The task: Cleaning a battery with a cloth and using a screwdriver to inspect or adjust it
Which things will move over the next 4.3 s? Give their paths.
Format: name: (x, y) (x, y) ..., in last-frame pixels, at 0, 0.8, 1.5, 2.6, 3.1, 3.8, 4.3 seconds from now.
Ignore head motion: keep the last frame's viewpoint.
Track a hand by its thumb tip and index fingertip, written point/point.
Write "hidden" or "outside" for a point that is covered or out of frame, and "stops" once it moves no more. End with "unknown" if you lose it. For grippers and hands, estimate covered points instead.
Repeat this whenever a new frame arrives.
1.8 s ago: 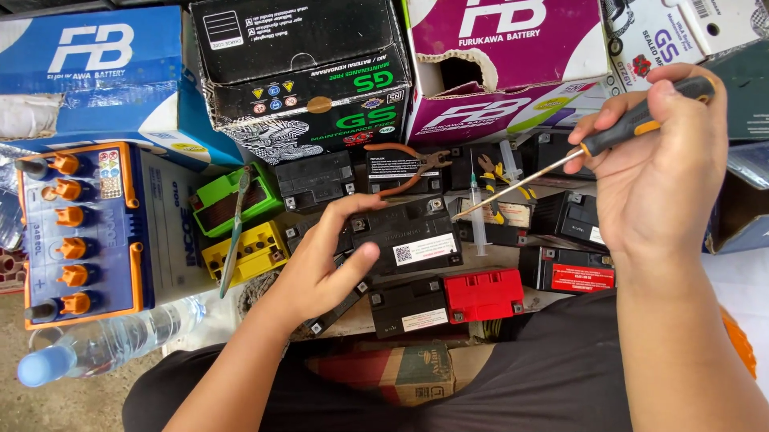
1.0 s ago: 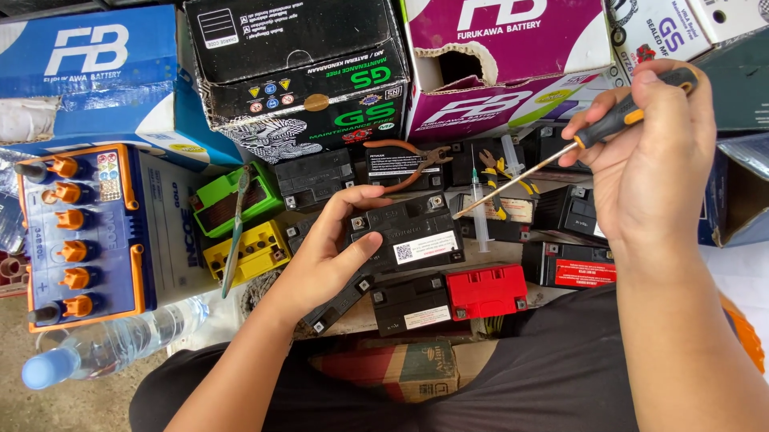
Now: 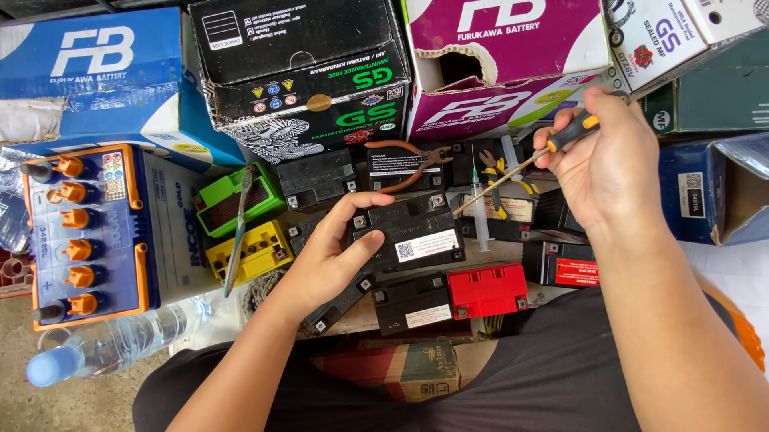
screwdriver with black and orange handle: (548, 148) (531, 160) (530, 163) (524, 158) (520, 161) stops
black plastic battery cover strip: (410, 226) (410, 226) (412, 228) (373, 222) (310, 155) (335, 217) (338, 215)
left hand: (376, 239)/(389, 203) (382, 237)/(392, 206) (380, 239)/(401, 212) (356, 223)/(368, 222) (304, 194)/(296, 169) (313, 247)/(333, 221) (320, 252)/(335, 226)
right hand: (596, 99)/(593, 89) (573, 117)/(582, 108) (575, 125)/(575, 107) (573, 117)/(571, 103) (569, 114)/(568, 102) (558, 117)/(559, 98) (557, 116)/(556, 98)

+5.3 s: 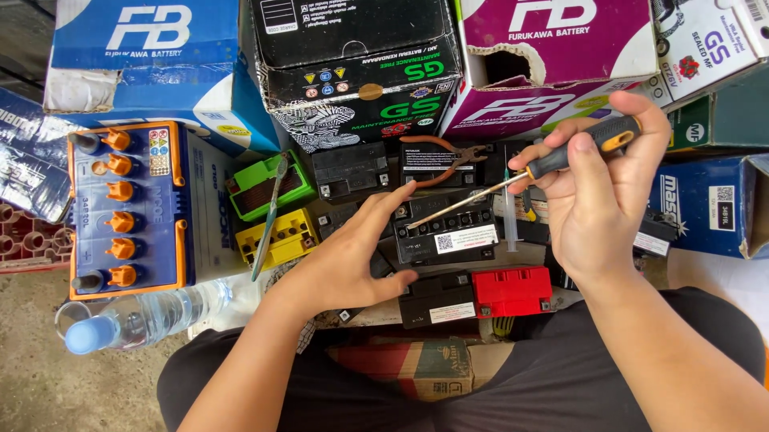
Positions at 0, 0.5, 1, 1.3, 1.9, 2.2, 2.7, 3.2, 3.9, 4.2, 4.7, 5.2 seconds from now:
screwdriver with black and orange handle: (529, 173) (540, 183) (563, 224) (572, 210) (540, 149) (539, 160) (516, 181) (499, 229) (502, 225) (520, 217) (519, 245) (517, 267)
left hand: (405, 278)/(411, 184) (423, 269)/(410, 192) (413, 275)/(403, 199) (410, 280)/(403, 201) (426, 275)/(417, 191) (424, 266)/(417, 195) (427, 272)/(419, 199) (423, 275)/(414, 203) (423, 272)/(412, 203) (422, 274)/(405, 190) (408, 270)/(380, 223) (413, 267)/(385, 239)
right hand: (576, 140)/(617, 96) (597, 159)/(647, 128) (631, 212)/(680, 187) (645, 195)/(696, 164) (604, 101)/(656, 53) (599, 121)/(642, 81) (564, 152)/(616, 104) (548, 252)/(626, 197) (543, 232)/(627, 178) (564, 219)/(641, 165) (561, 264)/(636, 236) (555, 303)/(633, 299)

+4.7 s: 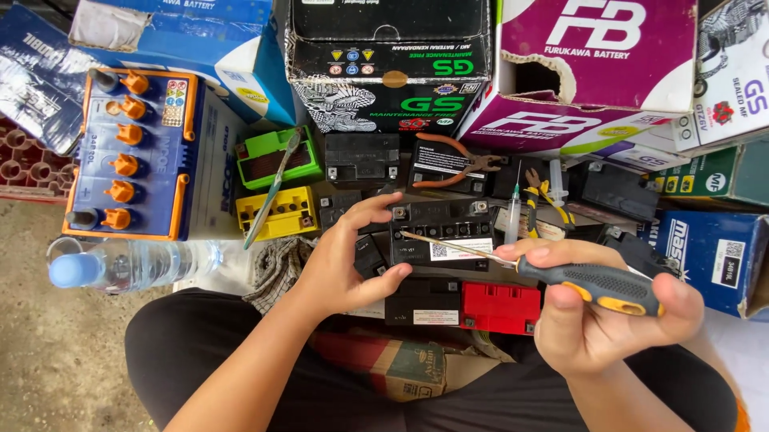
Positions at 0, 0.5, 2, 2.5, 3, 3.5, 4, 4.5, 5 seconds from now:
screwdriver with black and orange handle: (523, 266) (517, 289) (498, 321) (502, 315) (510, 304) (537, 244) (537, 251) (517, 288) (522, 275)
left hand: (404, 271)/(385, 217) (409, 269)/(386, 235) (413, 270)/(396, 238) (410, 268)/(395, 237) (410, 270)/(393, 233) (407, 271)/(391, 231) (311, 212)/(320, 193) (403, 270)/(392, 231) (401, 269)/(398, 232)
right hand: (562, 294)/(650, 281) (548, 334)/(634, 346) (495, 378)/(522, 322) (502, 354)/(581, 361) (514, 350)/(601, 360) (578, 244)/(639, 238) (574, 253)/(641, 249) (533, 319)/(611, 329) (543, 289)/(621, 297)

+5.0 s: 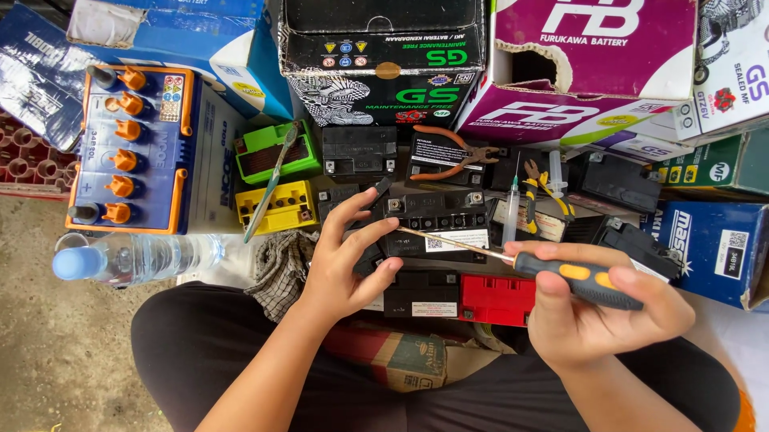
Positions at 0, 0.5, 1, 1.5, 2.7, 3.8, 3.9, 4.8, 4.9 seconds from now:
screwdriver with black and orange handle: (519, 262) (525, 251) (525, 245) (531, 221) (538, 210) (538, 215) (536, 215) (553, 212) (553, 213)
left hand: (400, 260)/(396, 222) (388, 247)/(393, 224) (393, 239)/(391, 225) (393, 233)/(390, 224) (335, 212)/(345, 186) (334, 209)/(344, 176) (334, 208)/(345, 177) (357, 229)/(341, 185) (398, 261)/(375, 206)
right hand: (540, 275)/(618, 281) (554, 266)/(626, 262) (560, 256)/(626, 250) (574, 216)/(628, 201) (578, 203)/(633, 186) (577, 208)/(636, 186) (575, 207)/(636, 186) (604, 195)/(670, 169) (603, 196)/(669, 171)

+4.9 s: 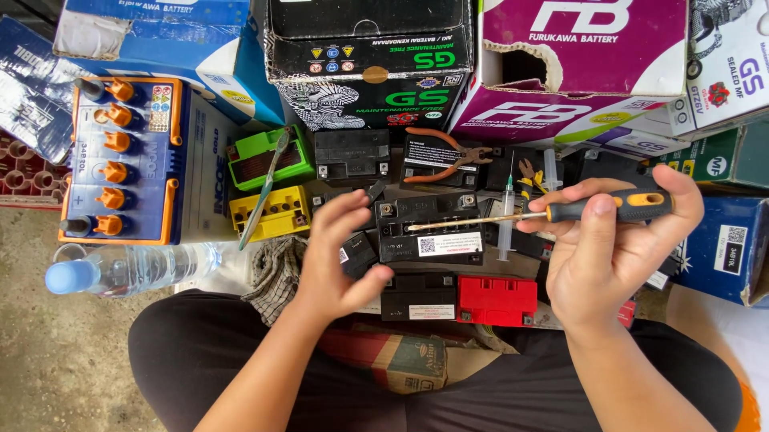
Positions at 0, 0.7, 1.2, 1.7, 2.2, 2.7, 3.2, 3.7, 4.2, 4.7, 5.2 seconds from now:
screwdriver with black and orange handle: (547, 214) (543, 259) (547, 258) (545, 274) (529, 302) (519, 307) (543, 262) (547, 268) (544, 261) (548, 218) (542, 210)
left hand: (391, 265)/(367, 210) (406, 267)/(381, 211) (407, 267)/(385, 212) (416, 272)/(393, 219) (416, 272)/(400, 223) (416, 275)/(412, 233) (415, 272)/(409, 230) (415, 272)/(407, 228) (414, 271)/(411, 230) (413, 273)/(410, 231) (410, 277)/(411, 234)
right hand: (597, 196)/(662, 170) (584, 278)/(678, 272) (587, 272)/(683, 268) (584, 291)/(681, 303) (545, 333)/(554, 299) (531, 358)/(576, 310) (587, 280)/(672, 277) (589, 293)/(677, 298) (590, 279)/(669, 271) (593, 203)/(658, 178) (589, 194)/(632, 167)

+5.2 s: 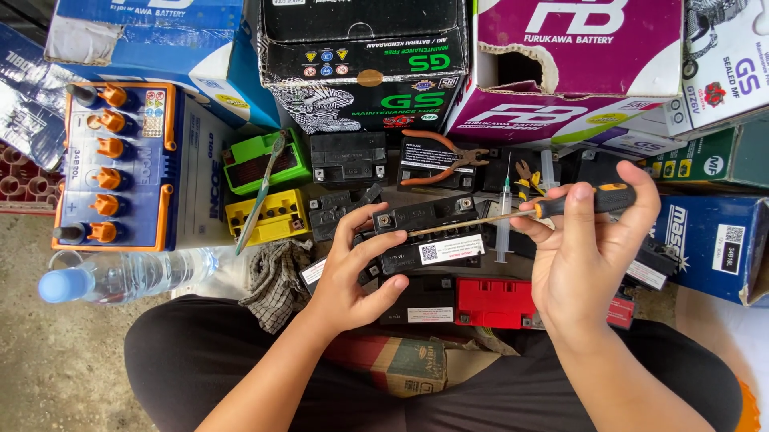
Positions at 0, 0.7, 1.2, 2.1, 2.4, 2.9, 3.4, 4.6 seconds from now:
screwdriver with black and orange handle: (535, 210) (529, 209) (527, 213) (507, 220) (514, 214) stops
left hand: (404, 279)/(404, 237) (405, 275)/(407, 237) (393, 264)/(400, 239) (349, 233)/(344, 217) (318, 215)/(321, 193) (321, 224)/(331, 199) (323, 220)/(330, 198) (326, 224)/(332, 189)
right hand: (581, 193)/(623, 166) (578, 190)/(612, 165) (578, 195)/(614, 168) (554, 206)/(590, 175) (566, 201)/(602, 171) (561, 200)/(604, 172) stops

